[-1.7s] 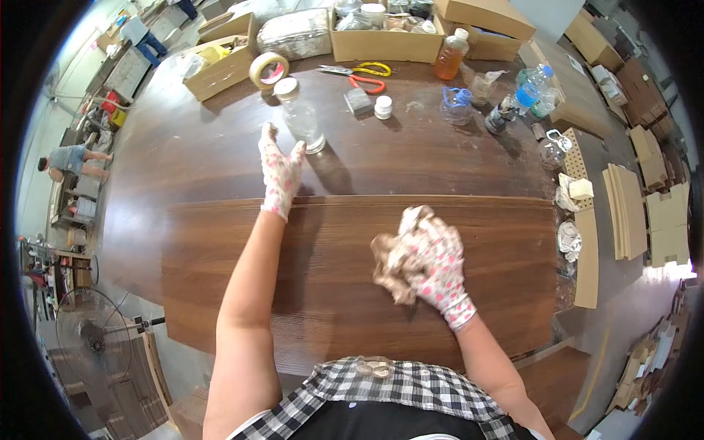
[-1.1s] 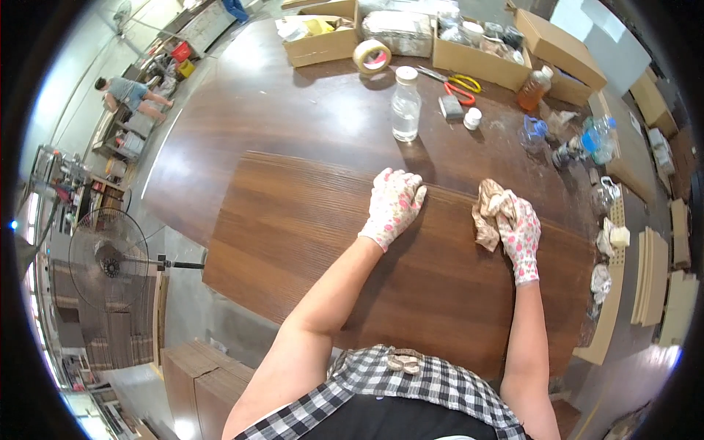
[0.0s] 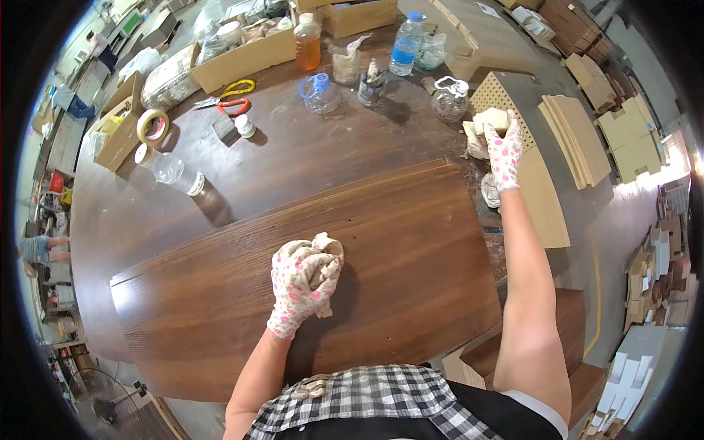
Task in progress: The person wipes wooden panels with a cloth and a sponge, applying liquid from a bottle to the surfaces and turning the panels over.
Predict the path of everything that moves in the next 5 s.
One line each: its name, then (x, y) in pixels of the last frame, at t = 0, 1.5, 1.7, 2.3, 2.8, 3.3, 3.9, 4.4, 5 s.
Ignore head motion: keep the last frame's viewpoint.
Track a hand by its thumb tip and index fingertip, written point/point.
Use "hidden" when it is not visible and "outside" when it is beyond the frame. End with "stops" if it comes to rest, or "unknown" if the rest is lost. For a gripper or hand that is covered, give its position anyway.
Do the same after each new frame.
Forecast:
stained beige cloth: (321, 267) (413, 246) (449, 192) (448, 230) (378, 245) stops
yellow sponge: (492, 121) (498, 203) (489, 197) (500, 198) (426, 169) (401, 169) (356, 174) (350, 179) (437, 160)
left hand: (333, 271)/(329, 259) (405, 284)/(424, 257) (439, 229)/(460, 201) (444, 264)/(456, 240) (382, 279)/(387, 256) (390, 275)/(391, 251) (394, 272)/(396, 253) (394, 274)/(392, 257) (383, 280)/(387, 256)
right hand: (486, 124)/(510, 110) (504, 208)/(515, 199) (496, 202)/(509, 194) (506, 204)/(526, 187) (443, 168)/(427, 152) (403, 162)/(408, 146) (349, 190)/(359, 152) (339, 195)/(353, 149) (434, 168)/(451, 135)

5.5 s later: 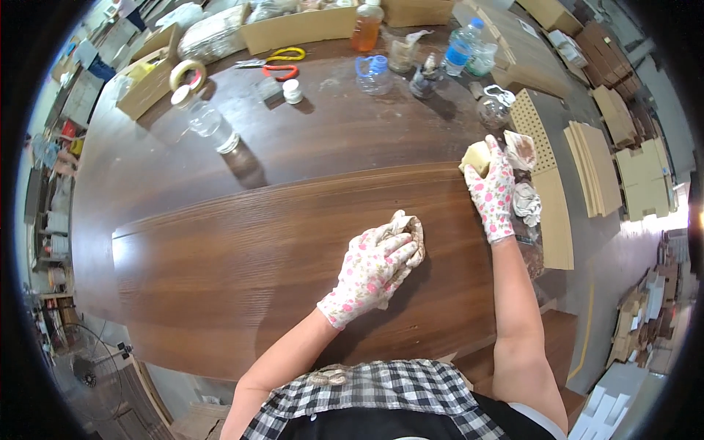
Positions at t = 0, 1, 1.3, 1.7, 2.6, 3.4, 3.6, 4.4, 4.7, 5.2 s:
stained beige cloth: (404, 239) (203, 282) (219, 295) (215, 293) (205, 288) (202, 289) (178, 274) (401, 179) (439, 181) (441, 181)
yellow sponge: (475, 158) (165, 193) (124, 215) (119, 219) (210, 198) (211, 196) (389, 171) (502, 221) stops
left hand: (402, 268)/(411, 248) (207, 317)/(208, 299) (224, 315)/(224, 300) (218, 309)/(223, 300) (209, 316)/(209, 300) (207, 312)/(202, 296) (179, 279)/(178, 269) (414, 173)/(413, 171) (459, 173)/(448, 172) (458, 175)/(449, 169)
right hand: (469, 165)/(490, 136) (165, 204)/(163, 170) (129, 224)/(119, 196) (124, 227)/(114, 201) (204, 206)/(204, 172) (220, 207)/(216, 171) (377, 176)/(404, 147) (501, 221)/(522, 220) stops

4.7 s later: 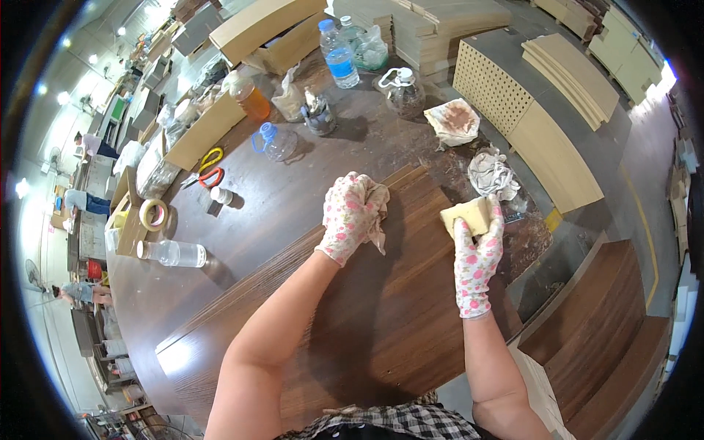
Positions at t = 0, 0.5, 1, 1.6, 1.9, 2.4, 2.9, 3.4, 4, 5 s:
stained beige cloth: (372, 209) (376, 207) (281, 271) (172, 345) (143, 365) (213, 330) (160, 350) (248, 401) (247, 400) (242, 400)
yellow sponge: (465, 218) (470, 214) (490, 200) (534, 173) (540, 166) (534, 168) (478, 180) (184, 309) (161, 329) (180, 317)
left hand: (388, 190)/(378, 194) (390, 191)/(379, 190) (296, 292)/(279, 263) (166, 336)/(167, 339) (134, 359)/(135, 357) (217, 331)/(199, 315) (151, 358)/(153, 352) (244, 401)/(245, 393) (243, 400)/(249, 395) (237, 399)/(237, 393)
right hand: (459, 220)/(490, 198) (461, 217)/(493, 197) (487, 200)/(512, 184) (523, 170)/(544, 162) (531, 162)/(547, 157) (528, 165)/(537, 156) (467, 186)/(492, 163) (189, 318)/(173, 289) (166, 336)/(151, 317) (185, 329)/(175, 303)

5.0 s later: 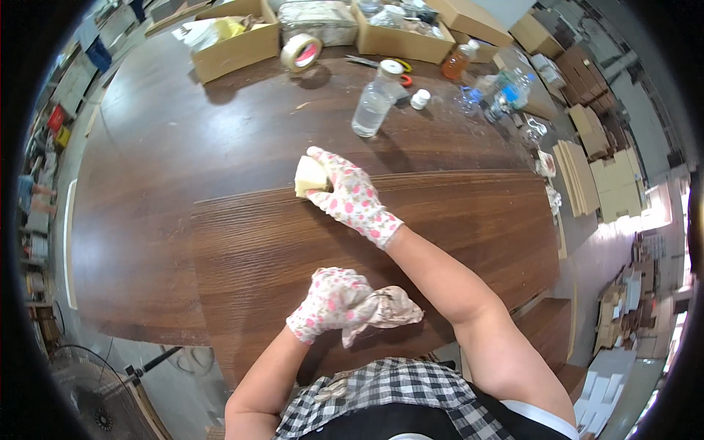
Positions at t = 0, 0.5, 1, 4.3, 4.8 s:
stained beige cloth: (380, 308) (368, 288) (448, 192) (145, 354) (191, 361)
yellow sponge: (311, 175) (514, 168) (550, 200) hidden (597, 268)
dark brown wooden panel: (391, 269) (391, 269) (391, 269) (376, 245) (414, 266)
left hand: (370, 307)/(365, 300) (348, 283)/(345, 283) (441, 212)/(450, 186) (160, 367)/(160, 342) (174, 381)/(177, 368)
right hand: (309, 193)/(316, 155) (510, 173)/(521, 155) (551, 201)/(558, 199) unknown

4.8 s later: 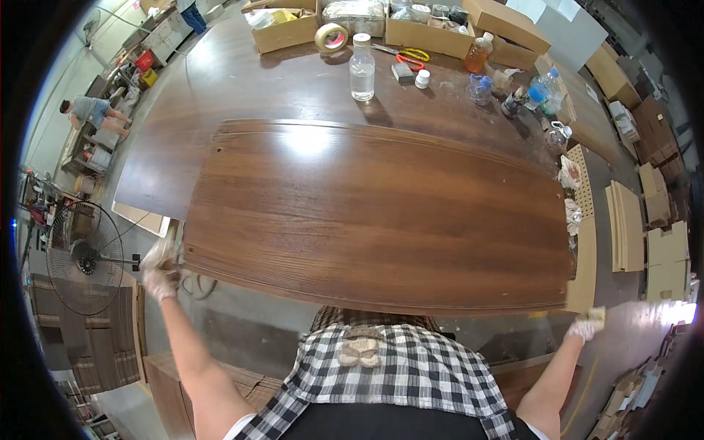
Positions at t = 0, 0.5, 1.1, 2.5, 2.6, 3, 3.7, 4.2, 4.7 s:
stained beige cloth: (165, 253) (301, 186) (474, 213) (301, 234) (301, 234) (301, 239) (294, 240) (291, 246) (289, 239)
yellow sponge: (595, 318) (540, 217) (535, 228) (244, 129) (245, 131) (243, 131) (313, 135) (337, 137) (352, 135)
left hand: (143, 261)/(152, 252) (287, 193)/(277, 172) (468, 223)/(471, 196) (295, 246)/(299, 233) (296, 243)/(300, 231) (296, 250)/(303, 232) (289, 245)/(289, 238) (286, 251)/(286, 239) (283, 240)/(282, 232)
right hand: (596, 311)/(595, 302) (544, 219)/(550, 216) (540, 231)/(542, 228) (245, 133)/(251, 108) (246, 136)/(253, 111) (241, 138)/(251, 112) (304, 139)/(328, 116) (328, 141)/(352, 121) (345, 141)/(365, 118)

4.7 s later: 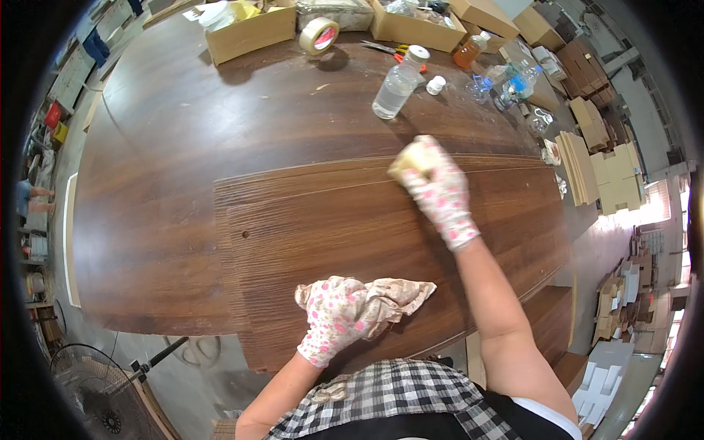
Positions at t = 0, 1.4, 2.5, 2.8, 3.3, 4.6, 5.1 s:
stained beige cloth: (380, 302) (431, 240) (438, 241) (439, 252) (375, 290) (372, 287) (259, 202)
yellow sponge: (409, 162) (500, 166) (479, 160) (476, 167) (291, 185) (425, 162) (491, 199)
left hand: (372, 305)/(367, 297) (426, 242)/(425, 236) (433, 244)/(434, 237) (440, 255)/(440, 249) (377, 292)/(375, 278) (369, 286)/(365, 273) (262, 203)/(261, 197)
right hand: (404, 171)/(420, 139) (496, 172)/(504, 152) (477, 167)/(489, 142) (471, 173)/(484, 148) (298, 197)/(300, 158) (421, 173)/(426, 146) (495, 204)/(506, 187)

